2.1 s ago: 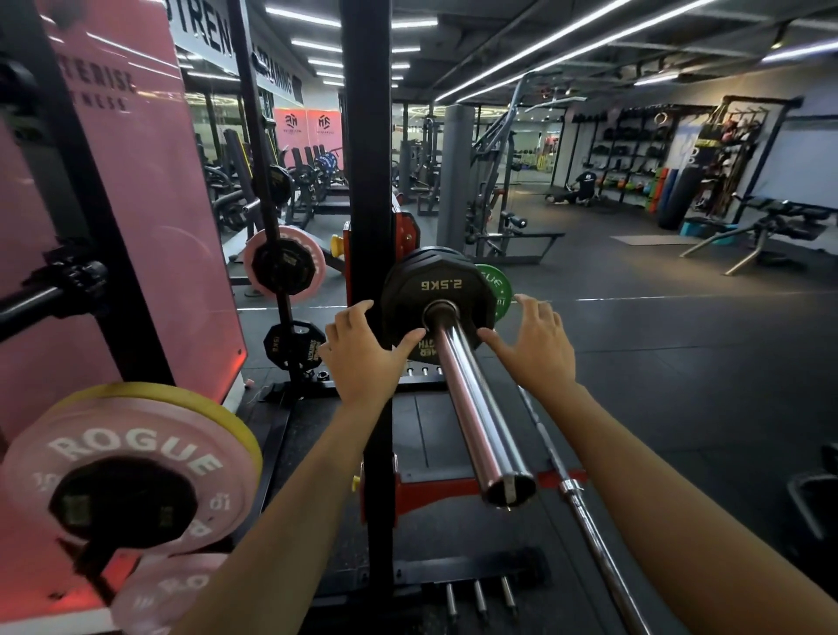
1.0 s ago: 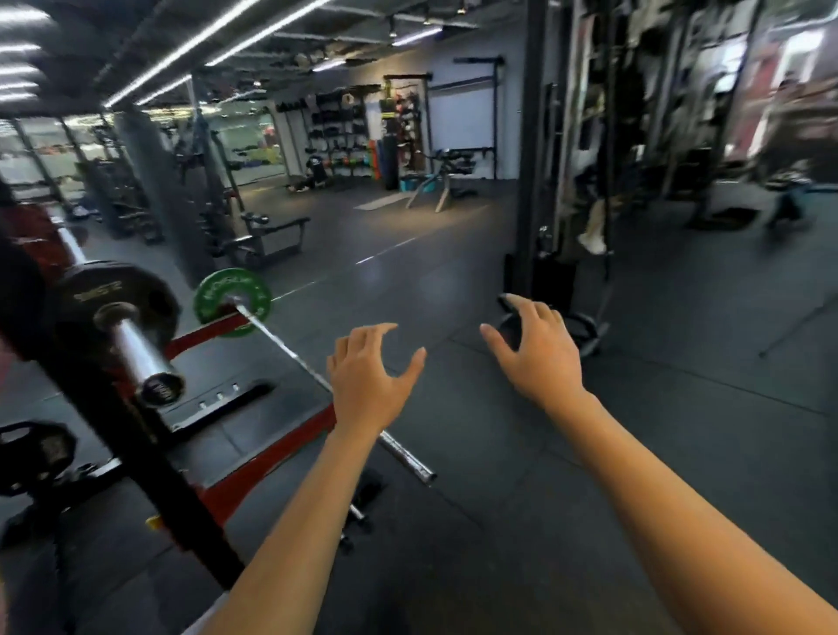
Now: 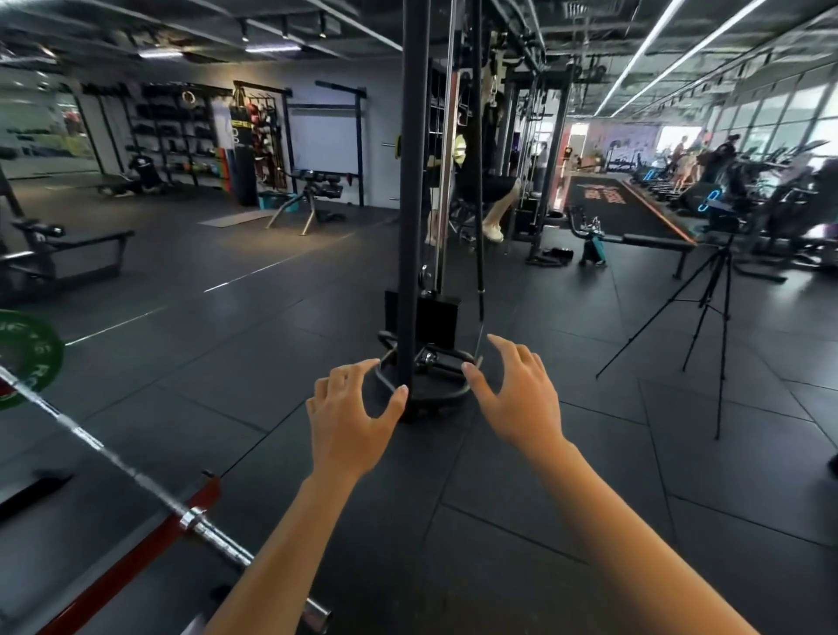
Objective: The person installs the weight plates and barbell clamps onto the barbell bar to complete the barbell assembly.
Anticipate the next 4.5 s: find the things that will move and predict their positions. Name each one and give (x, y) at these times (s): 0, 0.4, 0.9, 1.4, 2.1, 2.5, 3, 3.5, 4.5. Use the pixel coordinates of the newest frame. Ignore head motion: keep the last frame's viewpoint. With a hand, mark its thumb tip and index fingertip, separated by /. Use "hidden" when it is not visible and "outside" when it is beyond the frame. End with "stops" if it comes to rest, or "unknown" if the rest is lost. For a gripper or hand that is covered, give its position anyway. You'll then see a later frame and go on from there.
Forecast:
left hand: (403, 385)/(378, 357) (415, 315)/(390, 301) (359, 275)/(336, 269) (297, 239)/(277, 236) (219, 222)/(197, 223) (180, 206)/(161, 206) (159, 196)/(144, 197) (92, 192)/(74, 192) outside
right hand: (470, 360)/(495, 329) (463, 303)/(476, 283) (390, 268)/(397, 254) (320, 235)/(326, 225) (233, 214)/(233, 207) (197, 198)/(199, 193) (174, 191)/(174, 187) (103, 191)/(101, 187) outside

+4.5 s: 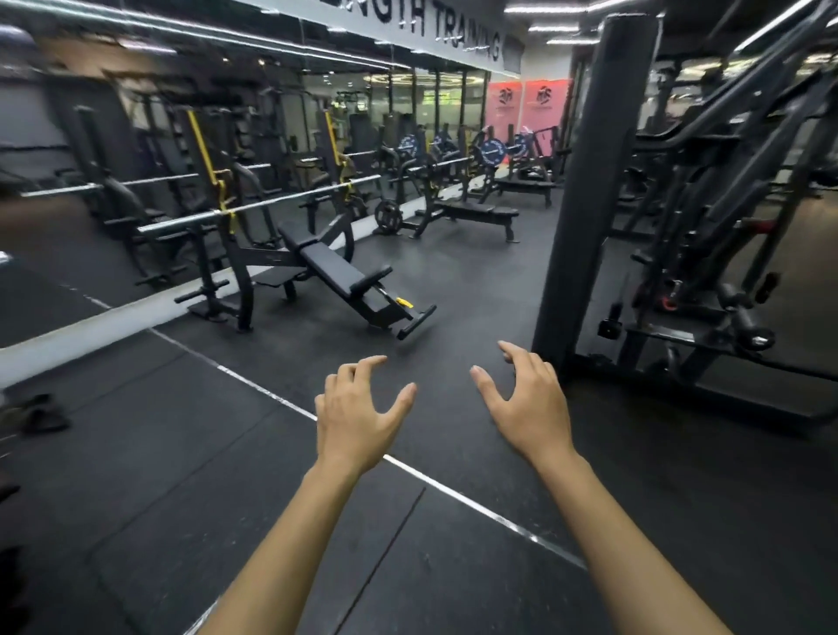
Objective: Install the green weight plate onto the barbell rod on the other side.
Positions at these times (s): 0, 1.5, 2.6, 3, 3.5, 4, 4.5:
left hand: (412, 382)/(385, 356) (226, 236)/(203, 235) (62, 228)/(34, 232) outside outside outside outside
right hand: (478, 369)/(502, 344) (249, 230)/(249, 224) (68, 214)/(59, 209) outside outside outside outside

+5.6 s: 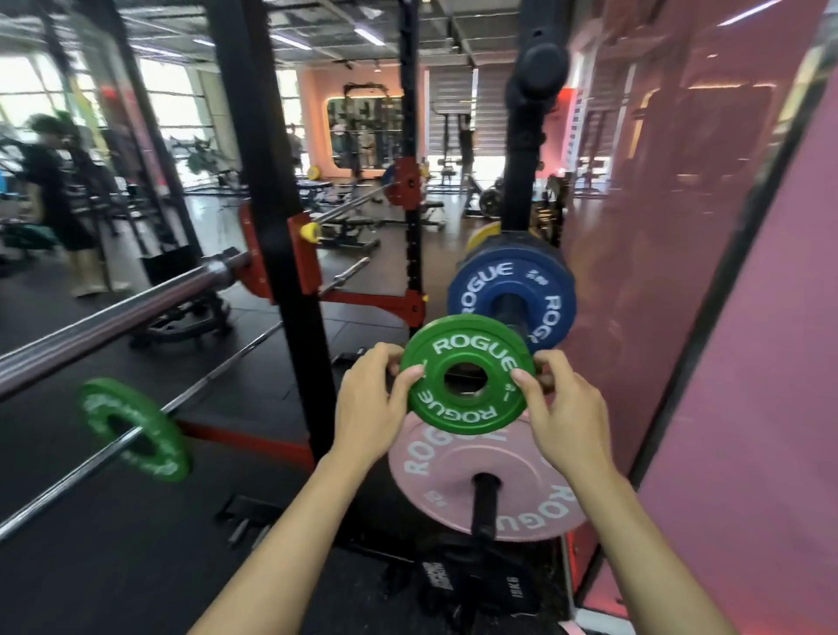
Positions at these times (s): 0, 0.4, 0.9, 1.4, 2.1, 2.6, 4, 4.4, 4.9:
small green Rogue weight plate: (466, 374) (257, 392) outside outside outside (31, 363) (210, 275) stops
left hand: (415, 365)/(405, 365) (183, 394)/(174, 396) outside outside outside outside (173, 273)/(172, 275) (109, 303)/(113, 296) outside
right hand: (518, 372)/(528, 368) (302, 382)/(319, 372) outside outside outside (20, 362)/(51, 358) (217, 276)/(238, 269) (162, 305)/(185, 289) (47, 360)/(87, 337)

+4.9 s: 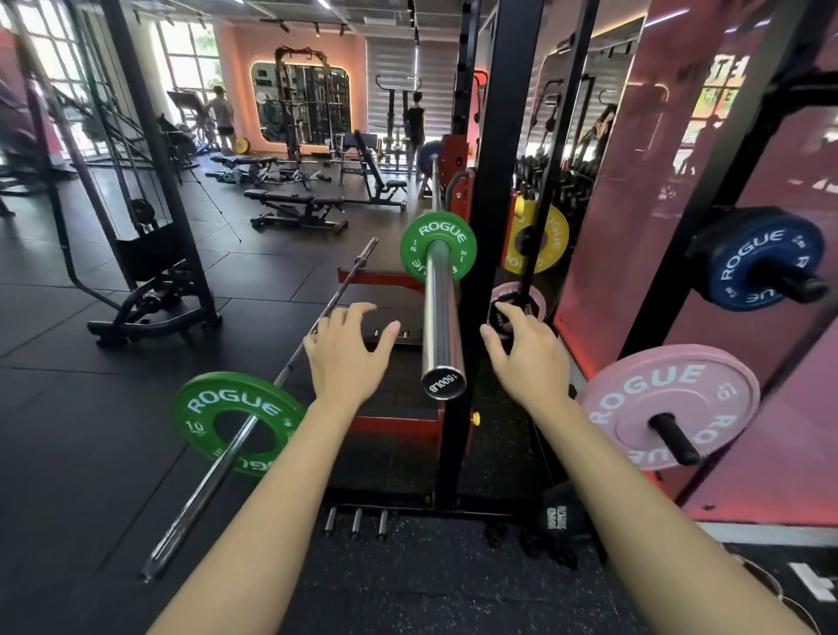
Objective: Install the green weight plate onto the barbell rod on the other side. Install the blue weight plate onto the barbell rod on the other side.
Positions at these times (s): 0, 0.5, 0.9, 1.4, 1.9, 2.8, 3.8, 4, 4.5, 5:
blue Rogue 2 kg weight plate: (765, 262) (765, 262) (765, 262) (765, 262) (765, 262) (765, 262) (764, 269) (778, 279) (814, 336) outside
left hand: (391, 322)/(371, 311) (383, 394)/(351, 375) (613, 495)/(558, 459) outside outside (774, 294)/(739, 278) (747, 267)/(722, 264) (763, 274)/(731, 267) (792, 325)/(747, 314) (822, 374)/(758, 358)
right hand: (488, 326)/(501, 303) (509, 381)/(518, 345) (739, 486)/(740, 429) outside outside outside (821, 267)/outside outside outside outside

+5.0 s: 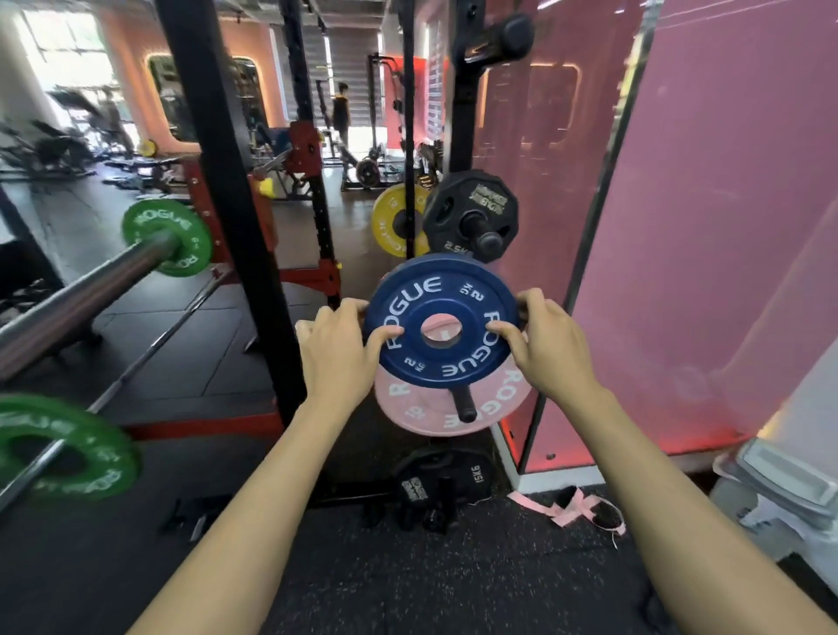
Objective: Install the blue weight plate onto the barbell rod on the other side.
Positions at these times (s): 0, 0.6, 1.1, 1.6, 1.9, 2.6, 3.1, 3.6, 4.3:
blue Rogue 2 kg weight plate: (441, 323) (86, 486) outside (32, 374) (55, 350) (85, 337) (145, 293) (192, 251) (182, 243)
left hand: (394, 323)/(358, 314) outside outside outside outside outside (34, 297)/(2, 288) (121, 243)/(95, 247) (105, 257)/(79, 263)
right hand: (489, 324)/(515, 312) (139, 471)/(187, 425) outside/(42, 360) outside/(55, 348) (25, 348)/(74, 330) (31, 340)/(118, 301) (107, 284)/(173, 265) (172, 237)/(219, 227) (159, 242)/(207, 231)

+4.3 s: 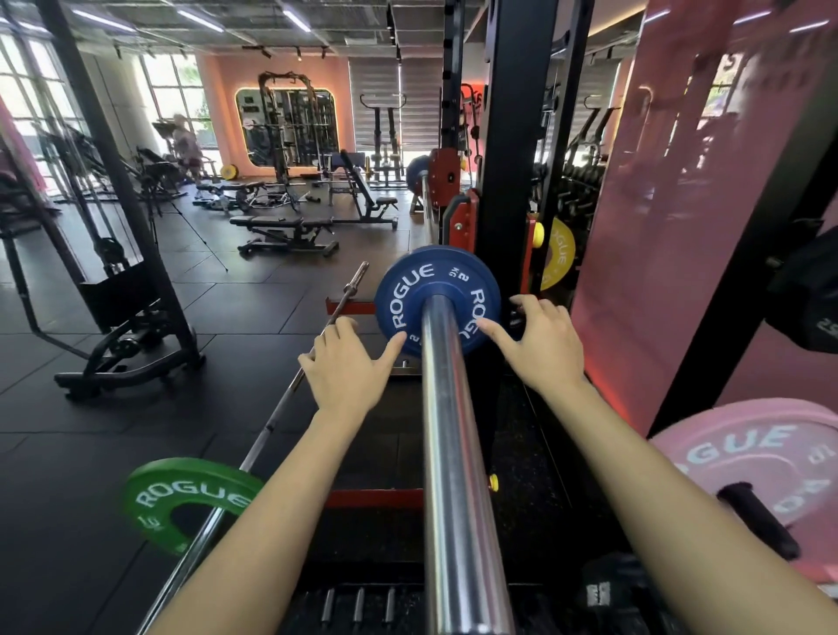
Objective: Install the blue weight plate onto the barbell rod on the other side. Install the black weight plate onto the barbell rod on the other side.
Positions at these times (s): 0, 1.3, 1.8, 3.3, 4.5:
black Hammer Strength 2.5 kg plate: (812, 296) (812, 296) (812, 296) (812, 296) outside
left hand: (402, 331)/(354, 332) outside unknown
right hand: (482, 317)/(518, 298) outside unknown

